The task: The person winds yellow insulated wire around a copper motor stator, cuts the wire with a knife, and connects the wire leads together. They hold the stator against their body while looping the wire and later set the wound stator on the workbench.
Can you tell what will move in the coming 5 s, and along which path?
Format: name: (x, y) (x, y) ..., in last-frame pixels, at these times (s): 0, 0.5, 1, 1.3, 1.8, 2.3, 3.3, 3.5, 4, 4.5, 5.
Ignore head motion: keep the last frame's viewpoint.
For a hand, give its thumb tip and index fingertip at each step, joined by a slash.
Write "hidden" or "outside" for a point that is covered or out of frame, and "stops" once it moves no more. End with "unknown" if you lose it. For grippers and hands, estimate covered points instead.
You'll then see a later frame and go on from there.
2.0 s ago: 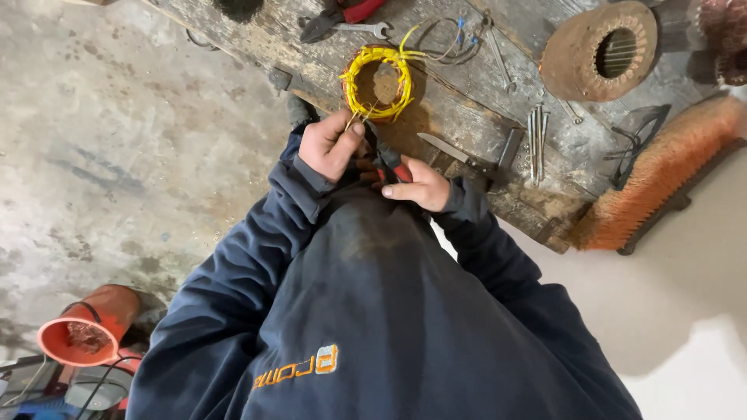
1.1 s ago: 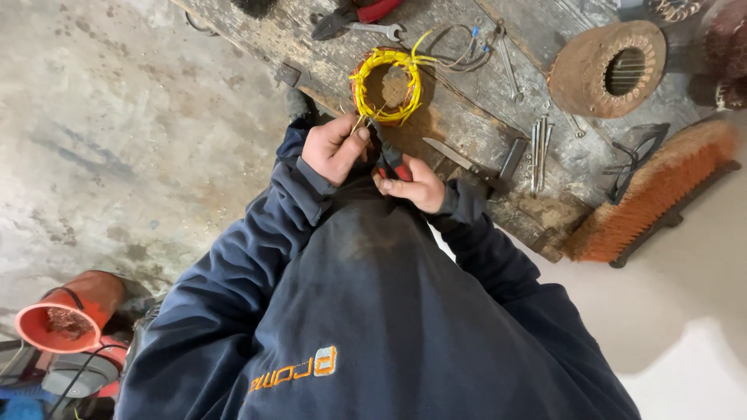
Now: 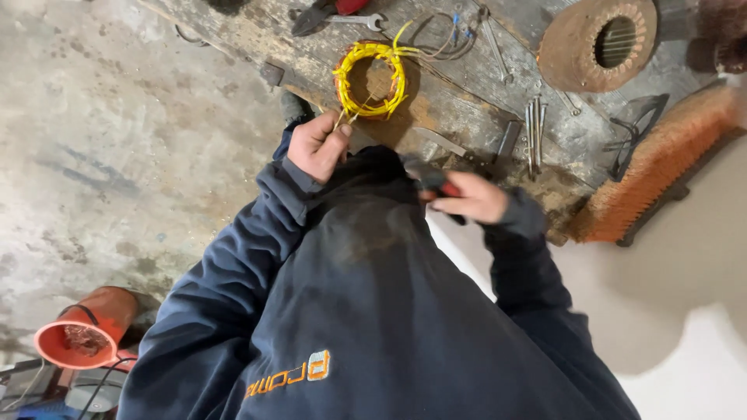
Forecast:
red and black pliers: (433, 180) (583, 160) (552, 194) stops
knife with dark handle: (455, 148) (455, 148) (461, 142) (439, 153) (347, 128) (340, 142) (339, 204) (299, 214) (6, 288) stops
thin yellow wire piece: (344, 119) (331, 122) (342, 128) (342, 131) (336, 130) (321, 134) (269, 158) (257, 163) (181, 210) hidden hidden
left hand: (347, 129)/(346, 144) (333, 133)/(333, 150) (336, 138)/(338, 155) (339, 138)/(341, 155) (338, 138)/(342, 154) (328, 142)/(332, 159) (229, 170)/(230, 169) (247, 174)/(255, 170) (184, 252)/(179, 222) (72, 147)/(117, 105) (188, 106)/(198, 110)
right hand: (440, 203)/(428, 186) (560, 167)/(599, 158) (463, 152)/(479, 130) (446, 160)/(448, 148) (384, 151)/(363, 128) (384, 160)/(362, 139) (392, 194)/(389, 182) (279, 207)/(267, 166) (192, 195)/(203, 184) (90, 191)/(76, 177) (225, 140)/(221, 122)

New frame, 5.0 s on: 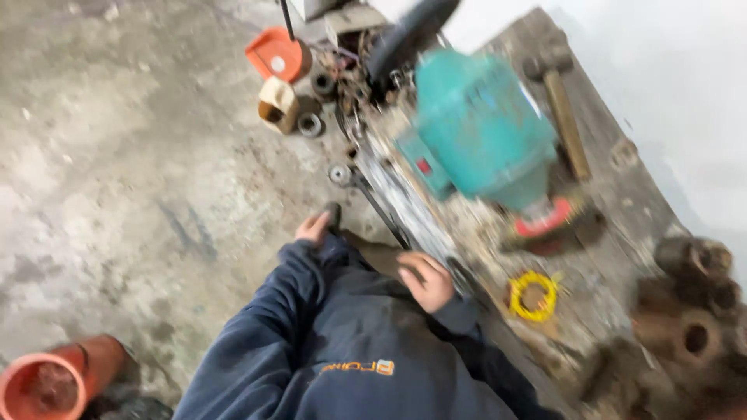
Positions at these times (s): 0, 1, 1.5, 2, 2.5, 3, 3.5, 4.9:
copper stator coil with yellow binding: (532, 296) (532, 296) (532, 296) (532, 296) (543, 263) (531, 251) (589, 312) (580, 353)
thin yellow wire piece: hidden hidden (437, 306) (460, 310) (562, 285) hidden hidden hidden
left hand: (326, 218)/(326, 223) (318, 187)/(318, 184) (345, 217)/(347, 214) (468, 257)/(475, 248) (529, 280)/(532, 272) (520, 281)/(519, 263) (565, 332)/(572, 314) (560, 357)/(585, 344)
right hand: (405, 271)/(406, 259) (442, 319)/(444, 312) (430, 310)/(432, 300) (457, 328)/(459, 317) (550, 290)/(567, 277) (564, 301)/(566, 297) (589, 329)/(578, 308) (632, 328)/(649, 342)

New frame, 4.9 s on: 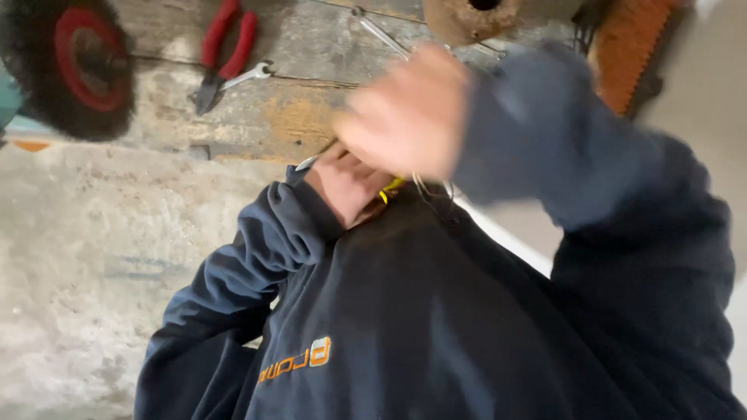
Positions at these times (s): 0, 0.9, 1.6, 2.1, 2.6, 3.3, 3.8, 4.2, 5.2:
copper stator coil with yellow binding: (383, 189) (381, 142) (391, 125) (370, 131) (366, 132) (394, 138) (395, 145) (390, 169) (360, 122)
thin yellow wire piece: hidden (390, 152) (381, 152) (374, 152) (360, 139) (421, 142) hidden hidden (375, 233)
left hand: (378, 206)/(388, 170) (339, 158)/(356, 134) (358, 178)/(353, 135) (326, 151)/(341, 126) (322, 133)/(328, 144) (393, 171)/(383, 162) (296, 209)/(324, 200) (388, 198)/(373, 180) (365, 165)/(341, 145)
right hand: (356, 136)/(387, 132) (397, 142)/(395, 141) (374, 146)/(367, 142) (387, 172)/(402, 173) (382, 205)/(401, 199) (487, 123)/(492, 145) (289, 204)/(321, 200) (271, 103)/(310, 114) (445, 174)/(457, 131)

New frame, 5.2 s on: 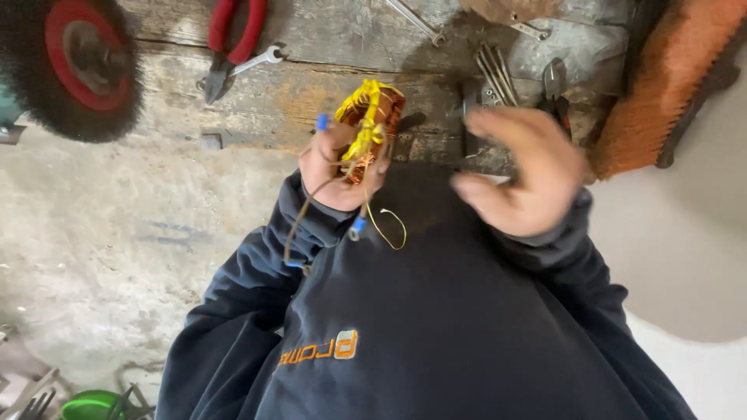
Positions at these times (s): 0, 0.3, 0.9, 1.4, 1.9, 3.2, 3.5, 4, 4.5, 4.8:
copper stator coil with yellow binding: (369, 128) (367, 135) (382, 179) (379, 192) (384, 194) (407, 177) (406, 175) (403, 174) (415, 148) (431, 159)
thin yellow wire piece: (389, 231) (378, 233) (329, 206) (307, 206) (307, 217) (345, 230) (349, 232) (350, 226) (378, 178) hidden
left hand: (379, 159)/(354, 139) (387, 176)/(363, 153) (374, 201)/(368, 173) (361, 209)/(377, 183) (357, 220)/(366, 184) (386, 186)/(377, 173) (385, 178)/(381, 162) (380, 173)/(381, 162) (394, 147)/(388, 136) (377, 174)/(359, 117)
right hand: (464, 176)/(480, 130) (391, 153)/(398, 132) (406, 160)/(411, 133) (405, 197)/(400, 172) (407, 193)/(402, 178) (429, 166)/(414, 162) (430, 163)/(416, 160) (423, 165)/(413, 159) (438, 136)/(429, 128) (457, 126)/(449, 119)

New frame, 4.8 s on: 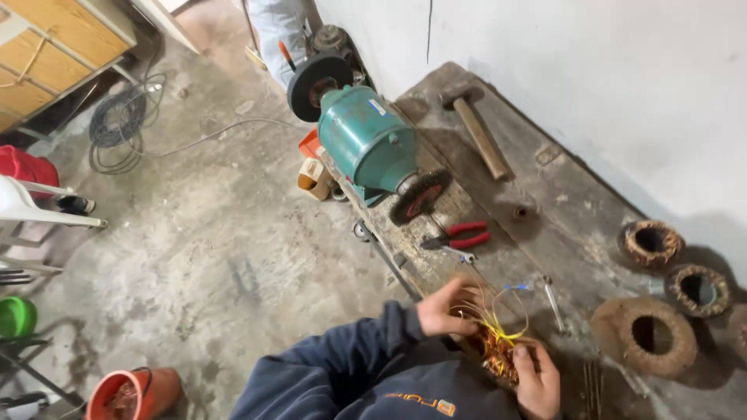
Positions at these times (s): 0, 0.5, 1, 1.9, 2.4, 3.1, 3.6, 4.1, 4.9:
copper stator coil with yellow binding: (496, 352) (493, 367) (482, 361) (478, 354) (490, 340) (462, 343) (467, 339) (464, 338) (447, 320)
left hand: (471, 328)/(483, 292) (487, 357)/(509, 350) (473, 337)/(474, 327) (466, 335)/(474, 333) (488, 342)/(496, 311) (463, 346)/(487, 336) (477, 344)/(498, 334) (476, 340)/(493, 328) (442, 323)/(458, 307)
right hand: (518, 350)/(513, 342) (509, 353)/(504, 342) (499, 353)/(491, 350) (500, 340)/(491, 342) (516, 330)/(505, 326) (487, 349)/(483, 331) (506, 343)/(501, 337) (511, 341)/(511, 334) (499, 323)/(508, 315)

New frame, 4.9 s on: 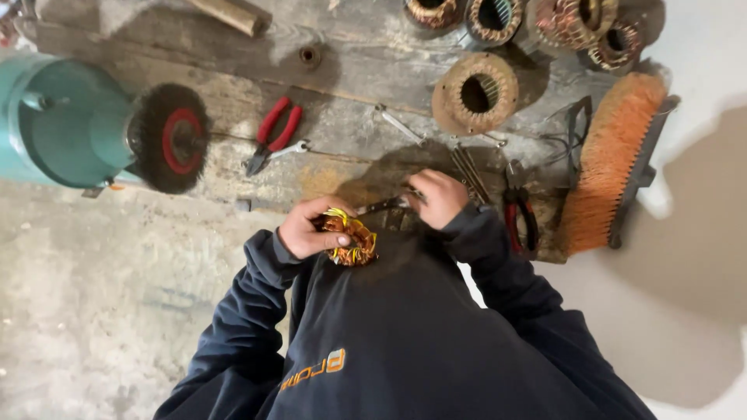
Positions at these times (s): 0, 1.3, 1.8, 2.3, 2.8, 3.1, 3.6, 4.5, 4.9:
copper stator coil with yellow binding: (349, 238) (344, 242) (344, 255) (351, 265) (354, 266) (355, 265) stops
knife with dark handle: (389, 203) (421, 210) (417, 220) (412, 238) (417, 236) (418, 235) (425, 234) stops
left hand: (347, 244)/(351, 217) (341, 261)/(348, 225) (342, 274)/(351, 240) (345, 285)/(356, 250) (347, 286)/(359, 253) (348, 285)/(360, 251) (349, 282)/(361, 248) (353, 281)/(367, 249) (354, 279)/(368, 247)
right hand: (403, 196)/(406, 183) (445, 211)/(432, 193) (439, 222)/(426, 204) (450, 231)/(429, 223) (444, 228)/(435, 220) (446, 227)/(434, 219) (456, 231)/(444, 220) (456, 225)/(438, 219) (465, 231)/(446, 224)

